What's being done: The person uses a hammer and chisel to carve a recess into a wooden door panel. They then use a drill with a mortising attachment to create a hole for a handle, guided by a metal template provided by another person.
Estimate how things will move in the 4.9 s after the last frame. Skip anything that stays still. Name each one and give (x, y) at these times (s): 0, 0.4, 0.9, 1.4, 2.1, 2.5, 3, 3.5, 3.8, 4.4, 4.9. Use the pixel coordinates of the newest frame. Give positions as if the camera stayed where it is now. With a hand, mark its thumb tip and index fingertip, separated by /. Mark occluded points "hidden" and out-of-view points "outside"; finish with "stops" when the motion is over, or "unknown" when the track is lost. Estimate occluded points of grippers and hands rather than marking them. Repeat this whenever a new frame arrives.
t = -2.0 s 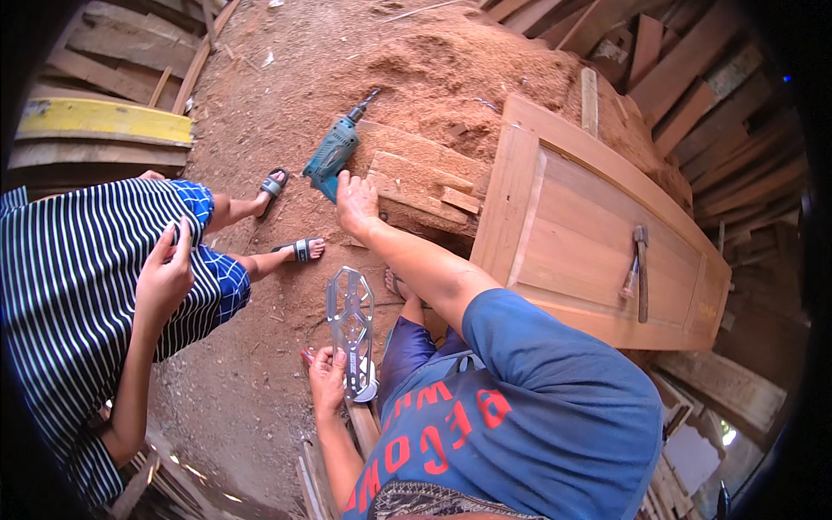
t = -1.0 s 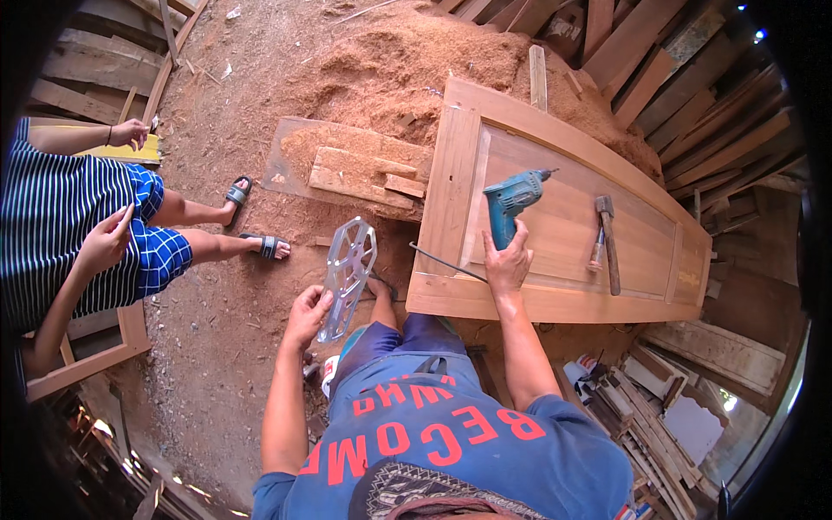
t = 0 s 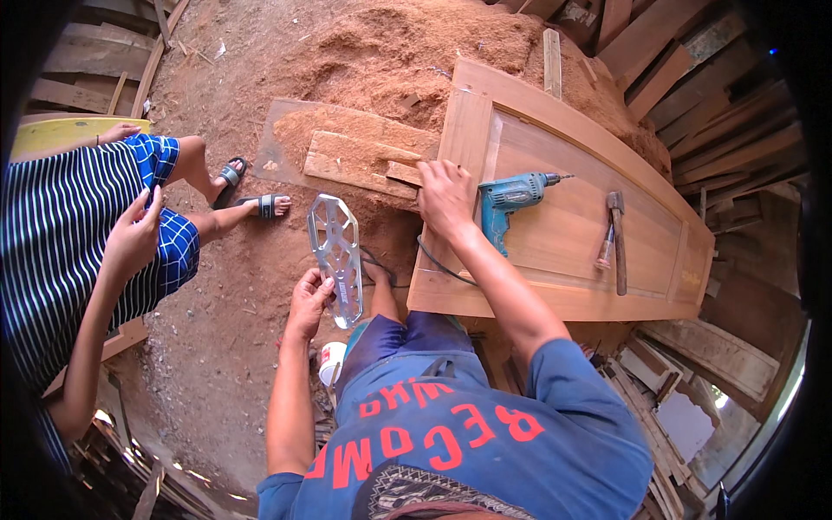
teal electric drill: (512, 196) (512, 196) (507, 195) (510, 194) (512, 190) (530, 182) (530, 182) (530, 182) (510, 194) (522, 191) (610, 170)
silver perforated metal plate: (335, 257) (332, 253) (404, 208) (392, 201) (429, 217) (422, 203) (430, 190) (431, 196) stops
small wooden block: (406, 173) (427, 162) (454, 194) (443, 189) (446, 201) hidden hidden hidden hidden hidden hidden
left hand: (332, 278)/(332, 278) (324, 272)/(323, 269) (389, 217)/(389, 201) (377, 212)/(377, 198) (418, 223)/(415, 215) (405, 209)/(401, 198) (411, 198)/(402, 189) stops
right hand: (425, 187)/(423, 168) (424, 182)/(442, 166) (473, 232)/(509, 213) (445, 220)/(461, 190) (487, 220)/(498, 201) (465, 180)/(445, 157) (468, 182)/(456, 145) (485, 183)/(489, 143) (485, 239)/(511, 214) (494, 243)/(522, 219) (601, 235)/(590, 209)

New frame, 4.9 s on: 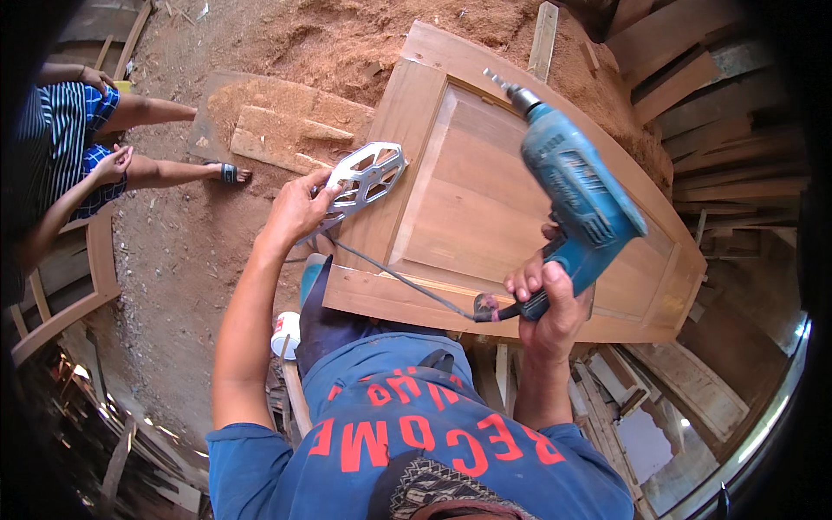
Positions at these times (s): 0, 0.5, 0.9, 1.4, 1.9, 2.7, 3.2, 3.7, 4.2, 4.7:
teal electric drill: (580, 182) (482, 334) (411, 346) (421, 281) (419, 269) stops
left hand: (337, 187)/(332, 173) (339, 186)/(333, 178) (339, 189)/(327, 187) (337, 193)/(325, 193) (336, 197)/(323, 199) (336, 201)/(323, 202) (336, 202)/(322, 204) (336, 203)/(322, 204) (335, 204)/(324, 204) (344, 209)/(340, 189)
right hand: (548, 269)/(546, 228) (445, 398)/(451, 370) (388, 404)/(406, 385) (402, 349)/(423, 328) (405, 342)/(430, 308) (411, 349)/(434, 311) (412, 345)/(435, 310) (414, 347)/(434, 311) (416, 337)/(433, 310) (408, 343)/(437, 300)

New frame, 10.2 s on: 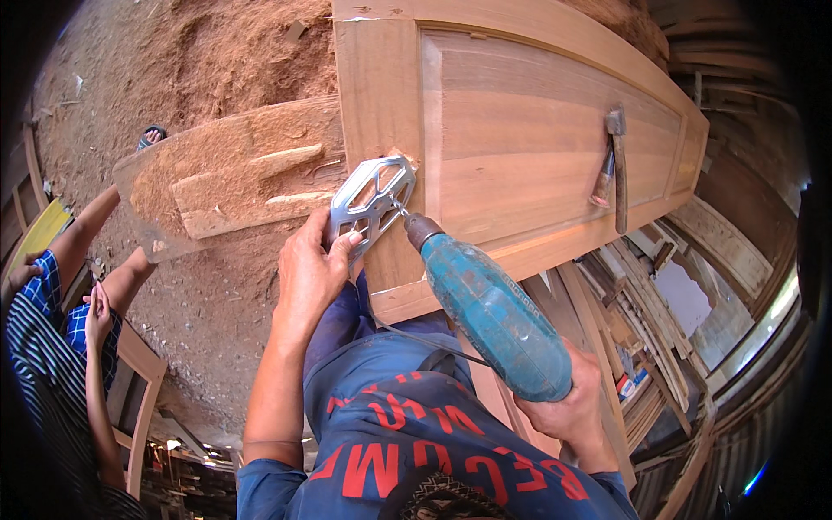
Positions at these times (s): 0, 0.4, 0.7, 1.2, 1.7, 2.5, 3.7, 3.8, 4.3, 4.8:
teal electric drill: (493, 312) (494, 309) (499, 307) (492, 310) (491, 318) (487, 324) stops
right hand: (509, 382)/(522, 349) (508, 385)/(520, 343) (505, 387)/(521, 347) (505, 388)/(520, 347) (511, 394)/(525, 345) (513, 404)/(522, 355) (510, 409)/(518, 353) stops

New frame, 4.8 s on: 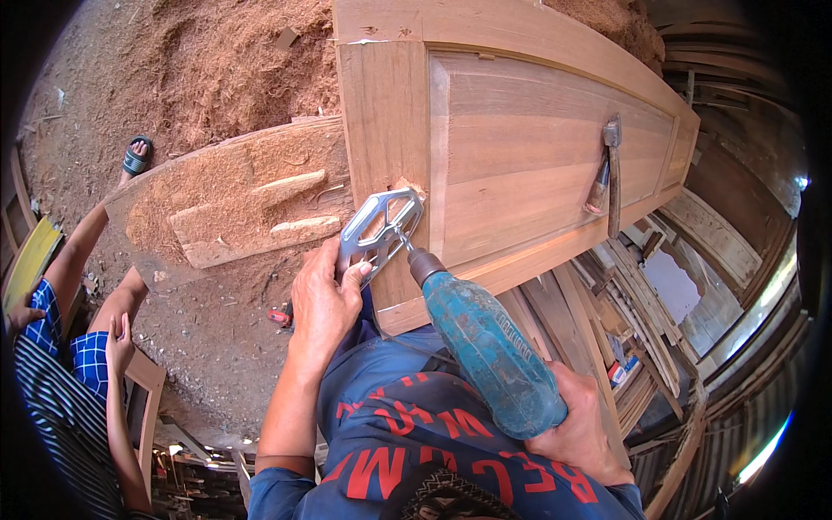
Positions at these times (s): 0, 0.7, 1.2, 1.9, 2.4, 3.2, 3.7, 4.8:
teal electric drill: (491, 347) (489, 348) (489, 348) (488, 348) (487, 348) (546, 320) (543, 318) (499, 327)
right hand: (514, 419)/(522, 371) (513, 416)/(521, 375) (511, 416)/(521, 375) (511, 417)/(519, 377) (508, 417)/(518, 377) (540, 396)/(548, 372) (540, 384)/(546, 363) (502, 396)/(516, 362)

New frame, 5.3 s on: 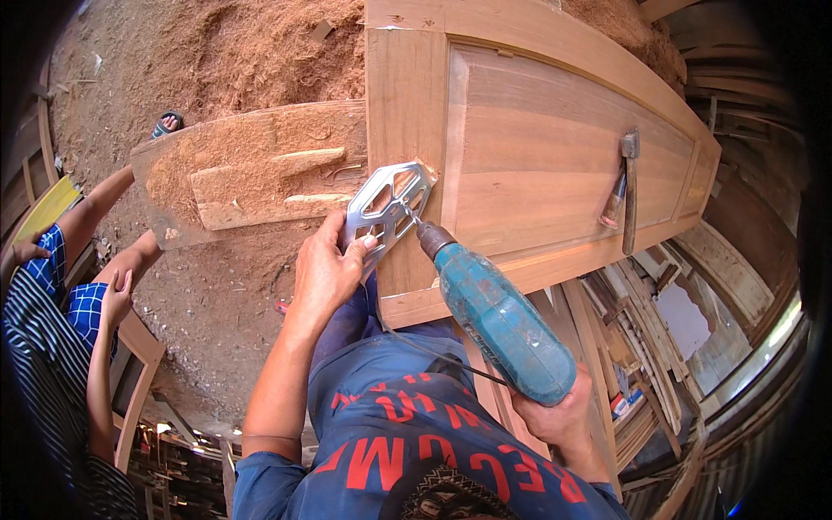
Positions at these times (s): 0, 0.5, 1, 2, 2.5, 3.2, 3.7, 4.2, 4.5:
right hand: (501, 394)/(516, 359) (510, 391)/(522, 362) (509, 389)/(523, 361) (513, 390)/(519, 375) (515, 387)/(522, 373) (519, 390)/(526, 362) (520, 388)/(527, 360) (509, 391)/(521, 356) (509, 389)/(522, 356)

